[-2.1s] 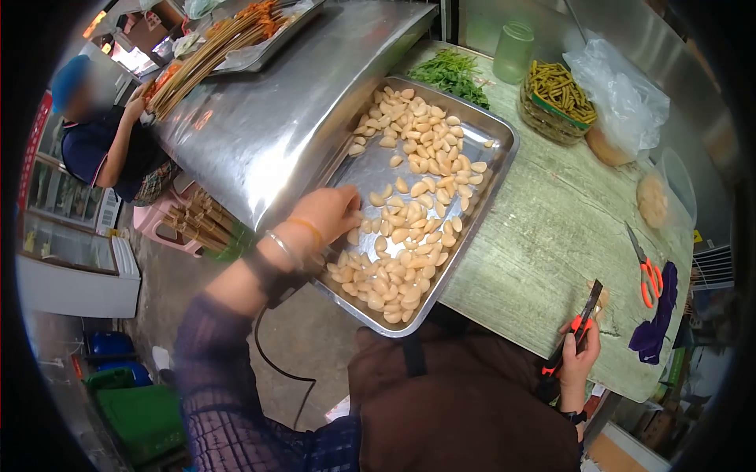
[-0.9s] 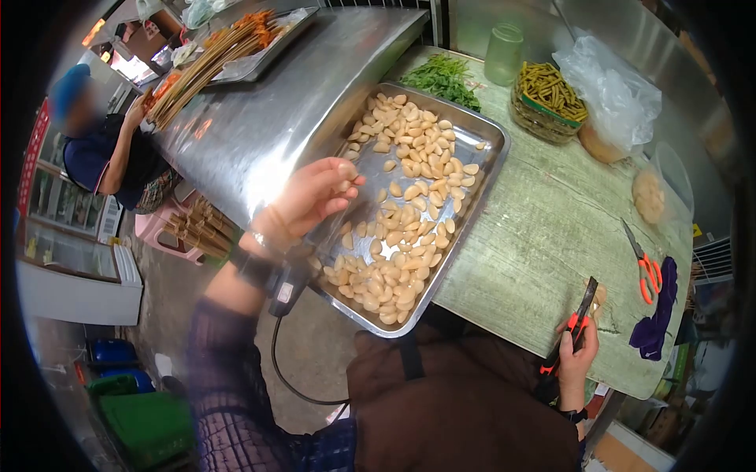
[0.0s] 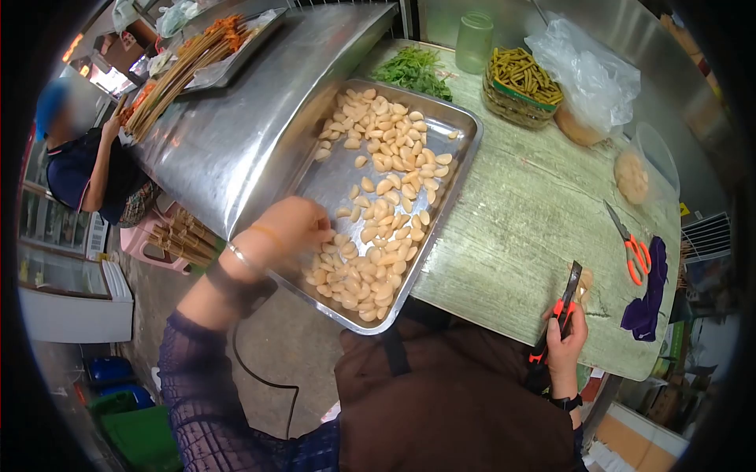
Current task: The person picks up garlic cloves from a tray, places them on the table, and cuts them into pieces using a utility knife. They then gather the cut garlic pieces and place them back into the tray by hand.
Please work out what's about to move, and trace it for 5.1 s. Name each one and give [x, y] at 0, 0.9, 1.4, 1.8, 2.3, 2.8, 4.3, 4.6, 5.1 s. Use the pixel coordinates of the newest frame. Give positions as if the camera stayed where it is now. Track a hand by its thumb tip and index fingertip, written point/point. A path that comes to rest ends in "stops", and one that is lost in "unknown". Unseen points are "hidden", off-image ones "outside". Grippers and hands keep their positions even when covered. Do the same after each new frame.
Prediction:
handful of peeled garlic cloves: hidden hidden hidden hidden [329, 138] hidden [506, 252] stops
left hand: [328, 236]/[322, 231] [360, 235]/[357, 223] [325, 158]/[331, 149] [381, 183]/[375, 173] [340, 136]/[341, 133] [357, 189]/[367, 180] [409, 192]/[421, 174] [362, 229]/[369, 219] [360, 220]/[370, 209]

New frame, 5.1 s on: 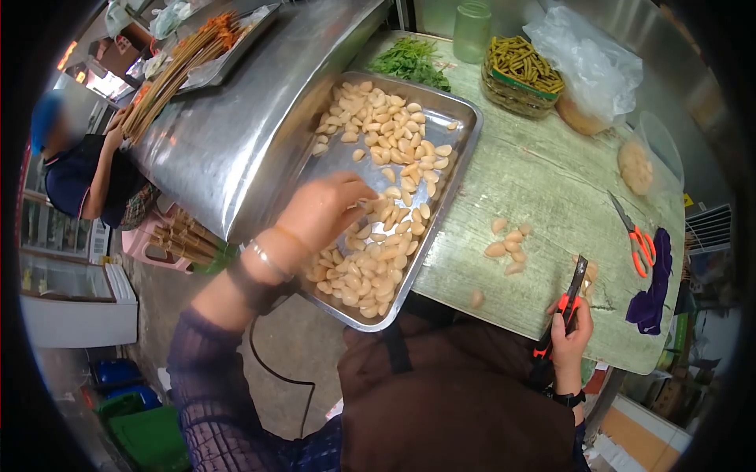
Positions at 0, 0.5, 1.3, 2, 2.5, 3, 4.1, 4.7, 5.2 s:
left hand: [359, 215]/[369, 203] [330, 216]/[331, 212] [368, 234]/[374, 225] [363, 266]/[363, 254] [355, 272]/[358, 259] [374, 199]/[381, 191] [389, 149]/[391, 143] [408, 158]/[399, 154] [367, 156]/[370, 158]

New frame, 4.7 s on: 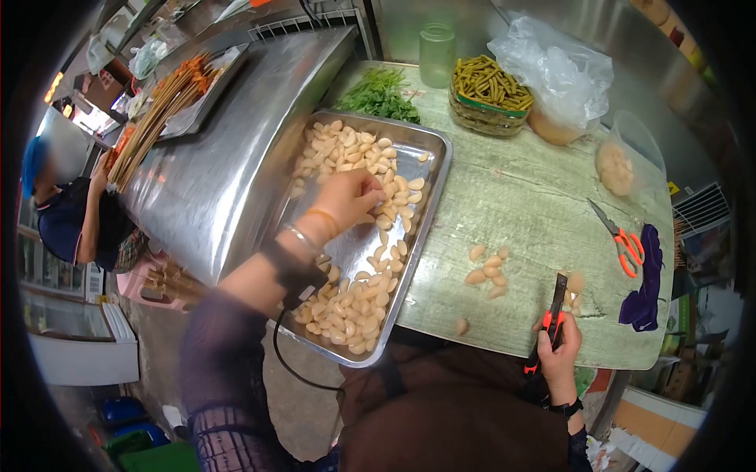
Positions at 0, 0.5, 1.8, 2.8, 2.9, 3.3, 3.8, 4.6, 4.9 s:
left hand: [381, 196]/[372, 193] [340, 200]/[344, 201] [357, 221]/[355, 210] [376, 206]/[373, 201] [380, 210]/[376, 203] [332, 220]/[328, 222] [304, 243]/[303, 233] [312, 257]/[317, 269] [318, 272]/[313, 269]

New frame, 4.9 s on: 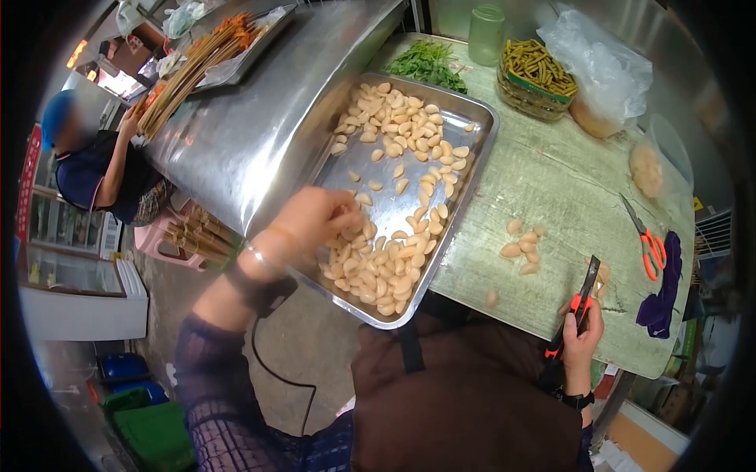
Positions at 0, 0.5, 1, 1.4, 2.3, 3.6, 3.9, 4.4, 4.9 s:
left hand: [355, 227]/[350, 224] [362, 241]/[363, 230] [362, 240]/[358, 229] [364, 231]/[364, 234] [388, 259]/[388, 256] [431, 161]/[431, 149] [409, 156]/[409, 153] [371, 142]/[380, 140] [386, 173]/[373, 168]

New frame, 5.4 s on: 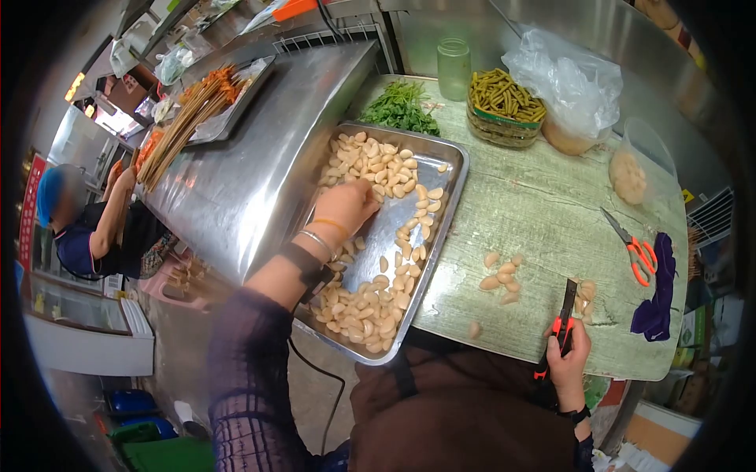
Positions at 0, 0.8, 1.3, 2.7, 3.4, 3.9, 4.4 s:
left hand: [375, 206]/[364, 197] [388, 217]/[380, 212] [339, 186]/[335, 182] [333, 262]/[328, 267] [357, 228]/[353, 221] [496, 255]/[497, 245] [480, 334]/[481, 311]

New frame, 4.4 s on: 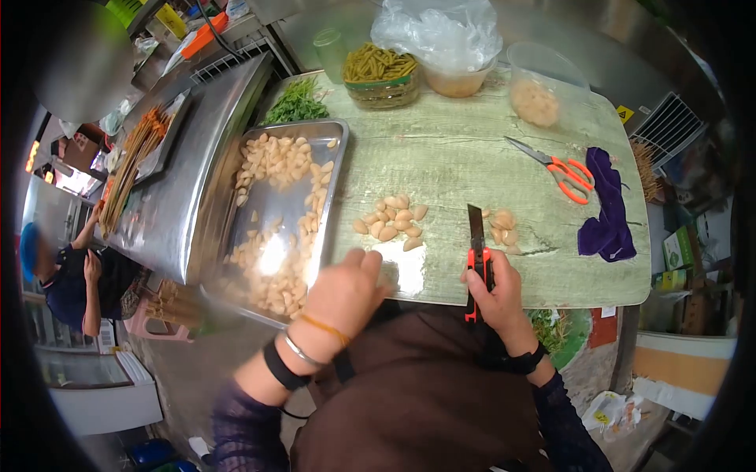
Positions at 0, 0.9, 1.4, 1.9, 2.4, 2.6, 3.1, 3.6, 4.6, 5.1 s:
red and black utility knife: [477, 261] [490, 251] [488, 249] [492, 248] [498, 275] [462, 308] [294, 453] [373, 455] [359, 282] [505, 301]
left hand: [381, 281]/[373, 258] [438, 278]/[437, 273] [442, 284]/[439, 277] [442, 280]/[439, 274] [441, 279]/[436, 274] [440, 278]/[435, 274] [442, 277]/[441, 272] [441, 277]/[437, 272] [439, 284]/[440, 273] [430, 285]/[438, 276]
right hand: [466, 274]/[473, 258] [482, 261]/[483, 242] [477, 261]/[485, 238] [489, 257]/[492, 237] [488, 265]/[497, 252] [458, 307]/[500, 275] outside outside [363, 297]/[344, 265] [501, 301]/[503, 272]

